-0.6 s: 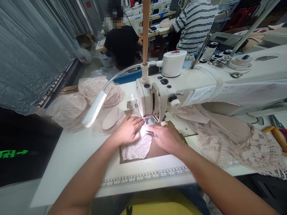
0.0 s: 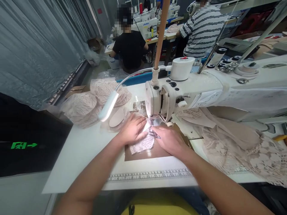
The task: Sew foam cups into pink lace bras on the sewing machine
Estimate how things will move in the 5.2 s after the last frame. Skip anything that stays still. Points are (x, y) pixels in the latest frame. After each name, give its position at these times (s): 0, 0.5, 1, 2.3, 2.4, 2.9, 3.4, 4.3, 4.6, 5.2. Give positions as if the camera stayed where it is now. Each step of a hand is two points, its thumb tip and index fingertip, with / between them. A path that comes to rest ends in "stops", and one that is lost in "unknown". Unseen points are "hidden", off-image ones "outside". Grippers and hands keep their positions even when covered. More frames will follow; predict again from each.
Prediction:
pink lace bra piece with foam cup: (142, 138) (143, 137) (147, 150) (150, 169) (150, 169) (150, 168) (150, 168) (150, 167) (150, 168) (146, 169)
pink lace bra piece with foam cup: (117, 118) (117, 118) (117, 118) (117, 118) (117, 118) (117, 118) (117, 118) (117, 118) (117, 118) (132, 127)
black thread snips: (154, 134) (157, 133) (155, 136) (155, 143) (155, 143) (158, 141) hidden hidden hidden hidden
left hand: (147, 132)/(148, 122) (144, 138)/(148, 131) (148, 161)/(156, 155) (149, 144)/(146, 148) (150, 144)/(146, 148) (146, 145)/(147, 134) (151, 144)/(153, 144) (150, 144)/(151, 147) (147, 141)/(148, 145) (133, 125)/(133, 114)
right hand: (158, 135)/(151, 130) (155, 134)/(150, 129) (152, 138)/(146, 132) (151, 145)/(146, 144) (150, 143)/(146, 144) (153, 145)/(147, 136) (153, 142)/(148, 135) (151, 142)/(147, 142) (154, 135)/(151, 133) (148, 163)/(141, 164)

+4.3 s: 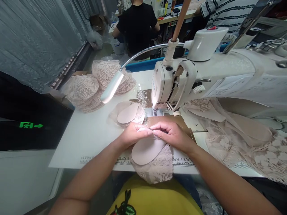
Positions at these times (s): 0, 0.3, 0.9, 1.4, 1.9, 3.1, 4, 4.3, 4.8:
pink lace bra piece with foam cup: (151, 153) (151, 154) (147, 155) (172, 155) (171, 158) stops
pink lace bra piece with foam cup: (128, 114) (128, 114) (134, 116) (129, 134) (133, 139) (134, 150) (135, 149) (132, 147) (132, 146)
black thread snips: hidden hidden hidden (166, 141) hidden hidden hidden (151, 127) (153, 127)
left hand: (153, 132)/(153, 135) (150, 129)/(150, 133) (136, 113)/(136, 101) (133, 113)/(130, 120) (133, 118)/(133, 124) (147, 131)/(147, 132) (131, 134)/(133, 129) (136, 131)/(138, 126) (143, 131)/(143, 132)
right hand: (154, 130)/(149, 130) (157, 124)/(154, 121) (149, 149)/(141, 150) (173, 141)/(171, 146) (144, 132)/(142, 121) (149, 132)/(145, 127) (147, 132)/(152, 136) (143, 130)/(144, 129) (146, 129)/(144, 125)

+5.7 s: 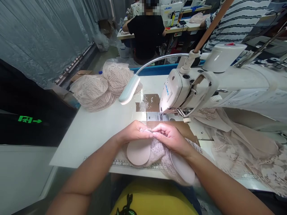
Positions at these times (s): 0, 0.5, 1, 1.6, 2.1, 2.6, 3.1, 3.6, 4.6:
pink lace bra piece with foam cup: (180, 164) (180, 164) (180, 164) (180, 164) (180, 164) (180, 164) (183, 166) (184, 164) (113, 70)
pink lace bra piece with foam cup: (141, 151) (141, 153) (143, 156) (143, 153) (143, 155) (143, 156) (143, 155) (142, 156) (86, 85)
black thread snips: (161, 132) (159, 133) (157, 133) hidden hidden hidden (172, 133) (179, 141) hidden
left hand: (155, 137)/(139, 135) (156, 140)/(142, 138) (152, 139)/(153, 137) (152, 136)/(150, 138) (154, 139)/(148, 141) (154, 141)/(145, 141) (150, 131)/(152, 134) (147, 140)/(147, 135) (84, 84)/(84, 76)
right hand: (153, 133)/(152, 134) (151, 135)/(151, 134) (151, 137)/(149, 132) (155, 133)/(152, 130) (153, 137)/(152, 137) (152, 137)/(152, 138) (166, 135)/(163, 129) (175, 142)/(178, 146) (116, 82)/(110, 72)

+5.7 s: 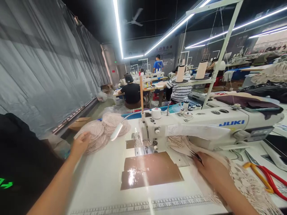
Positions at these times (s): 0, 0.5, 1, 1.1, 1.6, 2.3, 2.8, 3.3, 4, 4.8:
black thread snips: (197, 157) (205, 154) (208, 160) (211, 158) (192, 183) (210, 168) (218, 168) (187, 181) hidden hidden
pink lace bra piece with foam cup: hidden hidden hidden hidden (188, 164) (191, 185) (199, 202) (135, 210) (134, 209) outside
pink lace bra piece with foam cup: hidden hidden hidden hidden hidden hidden (228, 185) (158, 214) (112, 170) (112, 170)
left hand: (92, 136)/(91, 132) (124, 159)/(126, 155) (167, 183)/(170, 180) (171, 185)/(173, 181) (193, 166)/(194, 171) (197, 152)/(196, 157) (193, 173)/(186, 181) (114, 191)/(114, 200) (122, 189)/(125, 184) (125, 211)/(131, 183)
right hand: (196, 155)/(197, 158) (208, 156)/(205, 155) (209, 160)/(208, 161) (212, 158)/(211, 159) (198, 185)/(193, 184) (207, 166)/(204, 162) (216, 167)/(211, 162) (190, 179)/(178, 172) unknown

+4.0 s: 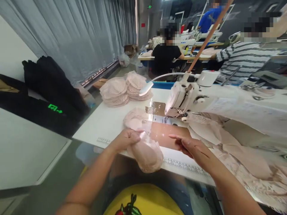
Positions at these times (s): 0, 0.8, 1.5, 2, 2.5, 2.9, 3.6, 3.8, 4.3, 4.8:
pink lace bra piece with foam cup: (147, 154) (137, 161) (158, 176) (215, 185) (151, 167) (168, 166) (172, 177) (169, 171) (166, 169) (170, 158)
pink lace bra piece with foam cup: (136, 119) (136, 119) (141, 123) (116, 118) (107, 121) stops
left hand: (141, 138)/(142, 137) (141, 153)/(148, 138) (150, 138)/(155, 133) (121, 132)/(123, 124) (148, 177)/(161, 153) (143, 147)/(146, 146) (159, 168)/(161, 171) (151, 163)/(156, 166) (159, 148)/(164, 151) (148, 137)/(156, 141)

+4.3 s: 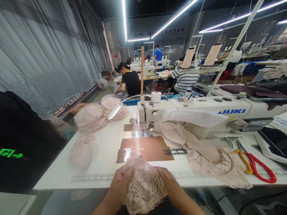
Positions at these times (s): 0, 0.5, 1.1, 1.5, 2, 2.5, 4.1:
pink lace bra piece with foam cup: (143, 186) (146, 172) (152, 164) (131, 180) (131, 177) (133, 171) (130, 139)
left hand: (135, 165)/(141, 167) (124, 157)/(133, 159) (137, 202)/(128, 209) (133, 186)/(136, 179) (132, 178)/(135, 172) (132, 164)/(133, 173) (144, 144)/(141, 149)
right hand: (153, 168)/(144, 176) (159, 168)/(154, 170) (157, 161)/(156, 158) (138, 187)/(141, 193) (135, 169)/(140, 177) (136, 164)/(136, 162) (148, 144)/(144, 147)

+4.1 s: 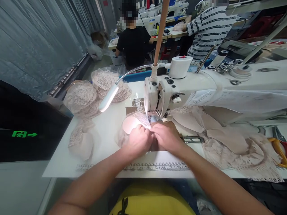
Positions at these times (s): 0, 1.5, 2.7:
pink lace bra piece with foam cup: (134, 128) (136, 119) (105, 144)
pink lace bra piece with foam cup: (82, 142) (82, 142) (105, 176)
left hand: (152, 133)/(148, 137) (147, 124)/(150, 118) (100, 177)/(96, 189)
right hand: (156, 132)/(152, 135) (159, 129)/(151, 126) (122, 200)/(116, 156)

